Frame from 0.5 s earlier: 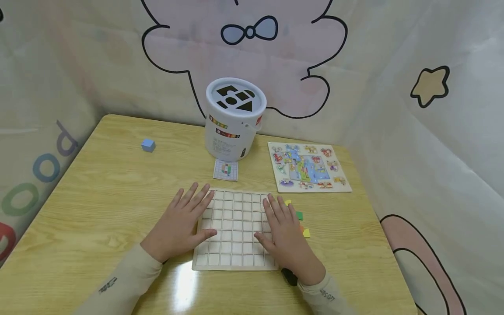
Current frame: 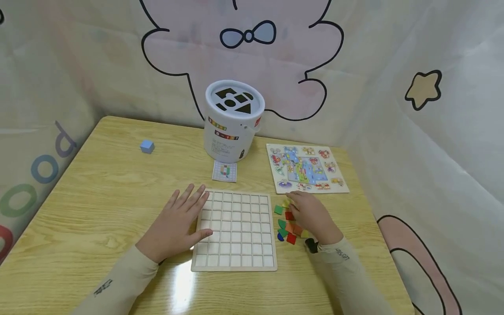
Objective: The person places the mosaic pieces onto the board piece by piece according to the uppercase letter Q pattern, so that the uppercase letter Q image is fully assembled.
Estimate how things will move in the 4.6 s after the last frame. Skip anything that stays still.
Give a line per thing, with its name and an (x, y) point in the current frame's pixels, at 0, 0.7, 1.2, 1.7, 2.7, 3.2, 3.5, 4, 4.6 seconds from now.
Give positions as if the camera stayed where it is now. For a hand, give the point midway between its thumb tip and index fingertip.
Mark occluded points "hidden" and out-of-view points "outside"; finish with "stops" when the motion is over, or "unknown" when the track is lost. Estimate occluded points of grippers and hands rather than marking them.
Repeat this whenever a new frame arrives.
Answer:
yellow quarter-circle tile: (286, 203) (275, 200) (232, 207) (227, 209) stops
red square tile: (289, 215) (289, 215) (289, 215) (289, 215) (290, 218) (272, 207) (246, 206) (235, 207) (234, 206)
left hand: (213, 213) (213, 215) (212, 213) (210, 208) (205, 216) (204, 219) stops
right hand: (291, 203) (279, 205) (236, 210) (229, 210) (292, 221) (273, 212) (248, 211) (236, 211) (256, 201)

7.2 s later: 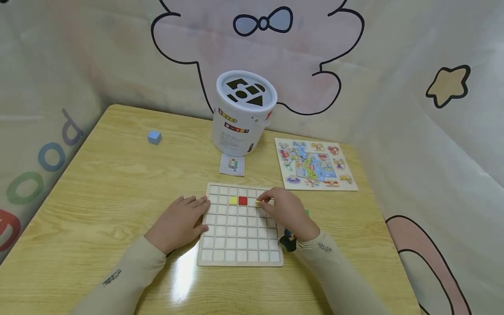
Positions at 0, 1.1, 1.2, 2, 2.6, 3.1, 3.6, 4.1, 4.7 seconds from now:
orange square tile: hidden hidden hidden (298, 224) (297, 224) (297, 224) (288, 215) (244, 217) (233, 211)
right hand: (262, 206) (263, 196) (269, 195) (302, 229) (301, 227) (300, 228) (291, 220) (245, 220) (234, 214)

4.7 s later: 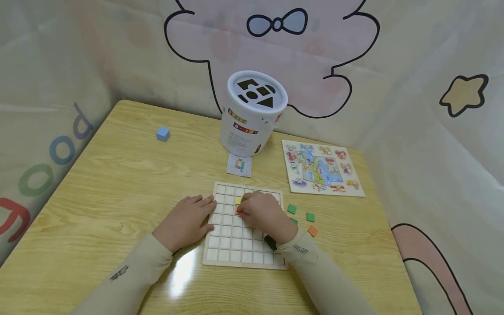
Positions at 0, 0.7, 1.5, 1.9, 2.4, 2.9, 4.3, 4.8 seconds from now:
orange square tile: (313, 231) (313, 231) (314, 227) (315, 227) (269, 219) (241, 222) stops
right hand: (240, 215) (254, 217) (314, 233) (314, 231) (271, 224) (244, 227) (300, 216) (300, 216)

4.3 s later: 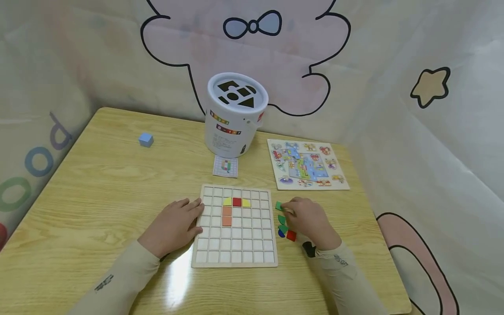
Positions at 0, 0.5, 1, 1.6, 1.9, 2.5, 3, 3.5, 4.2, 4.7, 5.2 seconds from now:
green square tile: (280, 206) (280, 206) (279, 206) (254, 210) (247, 210) stops
green square tile: (298, 212) (298, 212) (298, 212) (298, 212) (298, 212) (298, 212) (298, 213) (298, 214) (280, 213) (253, 223) (247, 222)
right hand: (287, 212) (287, 212) (285, 211) (259, 213) (252, 215) (250, 217) (279, 208) (300, 217) (284, 217) (257, 227) (251, 228)

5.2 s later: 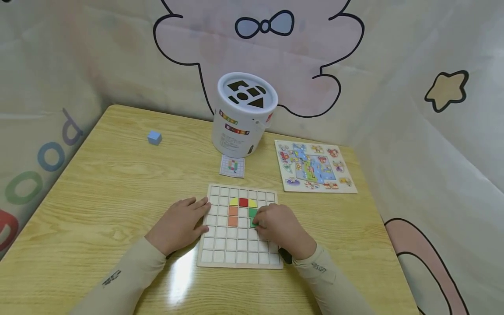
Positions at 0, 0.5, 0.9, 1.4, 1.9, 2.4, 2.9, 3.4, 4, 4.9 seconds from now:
red square tile: (297, 238) (297, 238) (297, 238) (297, 239) (299, 235) (260, 231) (244, 233) stops
right hand: (257, 229) (261, 222) (292, 217) (300, 246) (302, 242) (264, 237) (247, 239) (247, 240) (293, 223) (291, 224)

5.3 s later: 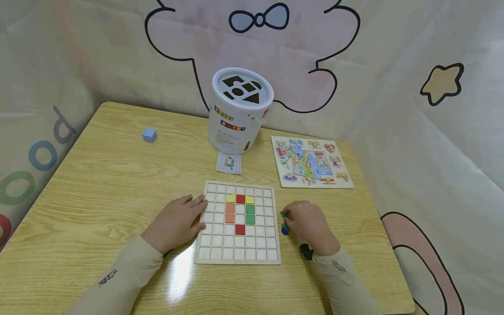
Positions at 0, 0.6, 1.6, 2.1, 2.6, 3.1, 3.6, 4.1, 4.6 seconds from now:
green quarter-circle tile: (283, 214) (246, 219) (228, 228) stops
green quarter-circle tile: (286, 226) (286, 226) (286, 226) (286, 226) (285, 226) (286, 225) (286, 227) (275, 227) (250, 229)
right hand: (288, 218) (250, 222) (234, 231) (287, 219) (289, 228) (288, 228) (289, 231) (277, 233) (252, 235)

